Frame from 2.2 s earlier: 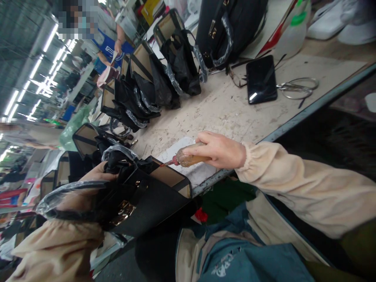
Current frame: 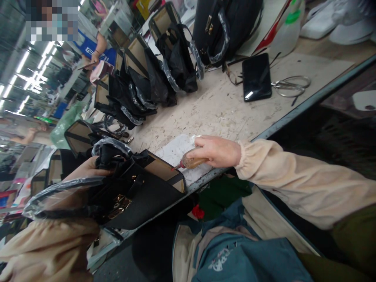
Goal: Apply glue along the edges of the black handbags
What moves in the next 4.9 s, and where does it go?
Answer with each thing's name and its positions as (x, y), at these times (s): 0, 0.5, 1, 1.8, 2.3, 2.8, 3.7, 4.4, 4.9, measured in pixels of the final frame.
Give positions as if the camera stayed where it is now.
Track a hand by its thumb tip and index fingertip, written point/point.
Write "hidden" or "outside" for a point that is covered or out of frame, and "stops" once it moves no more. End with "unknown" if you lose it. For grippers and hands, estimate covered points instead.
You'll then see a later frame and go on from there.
black handbag with gold clasp: (140, 190) (137, 190) (137, 191) (138, 189) (138, 190) (138, 189) (142, 191) (141, 201) (142, 205)
amber glue bottle with red nozzle: (194, 160) (191, 160) (191, 160) (188, 157) (193, 160) (190, 159) (193, 163) (194, 167) (193, 171)
left hand: (118, 173)/(120, 166) (114, 177)/(117, 166) (116, 179)/(119, 169) (118, 178)/(121, 168) (118, 181)/(121, 169) (119, 180)/(122, 169) (118, 183)/(120, 176) (124, 197)/(124, 194) (124, 201)/(124, 202)
right hand: (201, 159)/(188, 159) (197, 159)/(183, 157) (196, 160)/(184, 159) (195, 156)/(181, 154) (198, 161)/(185, 158) (198, 159)/(183, 157) (198, 164)/(186, 160) (204, 169)/(194, 163) (201, 174)/(195, 168)

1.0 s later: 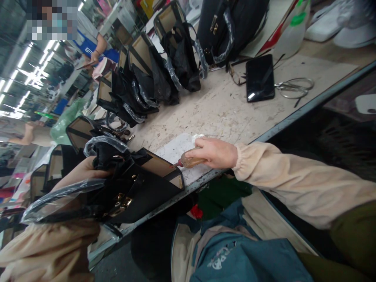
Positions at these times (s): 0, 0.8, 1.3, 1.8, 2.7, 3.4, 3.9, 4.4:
black handbag with gold clasp: (139, 188) (140, 186) (140, 186) (140, 186) (143, 188) (143, 198) stops
amber glue bottle with red nozzle: (193, 159) (190, 155) (194, 159) (192, 158) (195, 162) (195, 165) (195, 169) (195, 169)
left hand: (118, 175)/(121, 166) (120, 174)/(124, 165) (120, 177)/(123, 165) (121, 177)/(124, 166) (120, 180)/(122, 173) (126, 193)/(126, 190) (126, 197)/(126, 198) (127, 198)/(126, 202)
right hand: (198, 159)/(186, 157) (197, 155)/(183, 152) (199, 159)/(187, 157) (199, 158)/(185, 155) (199, 163)/(188, 158) (206, 167)/(196, 162) (202, 172)/(197, 166) (202, 171)/(195, 166)

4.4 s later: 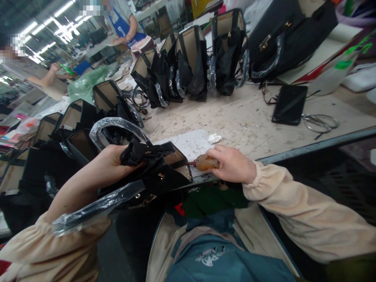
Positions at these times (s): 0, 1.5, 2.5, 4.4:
amber glue bottle with red nozzle: (207, 163) (208, 159) (205, 160) (260, 117)
right hand: (213, 167)/(208, 160) (211, 164)/(210, 154) (210, 164)/(204, 157) (259, 116)/(242, 120)

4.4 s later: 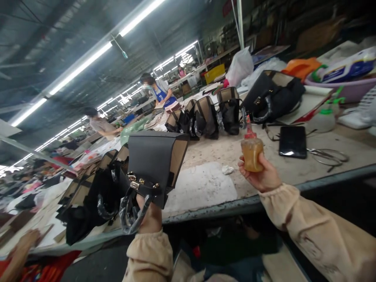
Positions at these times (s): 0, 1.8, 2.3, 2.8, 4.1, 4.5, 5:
black handbag with gold clasp: hidden (179, 190) (181, 192) (186, 193) (185, 186) (186, 187) (189, 189)
amber glue bottle with red nozzle: (253, 153) (260, 165) stops

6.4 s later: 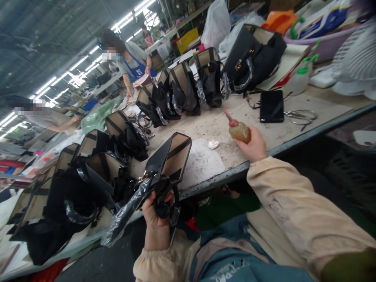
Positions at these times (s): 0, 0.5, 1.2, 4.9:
black handbag with gold clasp: (166, 166) (166, 165) (169, 169) (169, 179)
amber glue bottle with red nozzle: (240, 132) (242, 146) (225, 172) (221, 165)
left hand: (156, 192)/(154, 188) (160, 192)/(160, 190) (165, 188)/(165, 188) (159, 196)/(160, 189)
right hand: (234, 140)/(244, 127) (243, 153)/(252, 133) (225, 173)/(227, 161) (220, 166)/(223, 158)

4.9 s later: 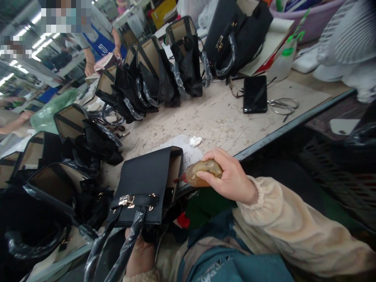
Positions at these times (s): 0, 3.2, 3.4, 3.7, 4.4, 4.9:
black handbag with gold clasp: (146, 188) (143, 178) stops
amber glue bottle with red nozzle: (201, 173) (198, 147) stops
left hand: (133, 212)/(135, 201) (123, 206)/(123, 204) (124, 209)/(124, 206) (127, 210)/(122, 207) (123, 211)/(121, 205) (124, 207)/(120, 200)
right hand: (200, 172)/(203, 164) (195, 142)/(197, 136) (195, 140)/(197, 135) (194, 143)/(196, 138) stops

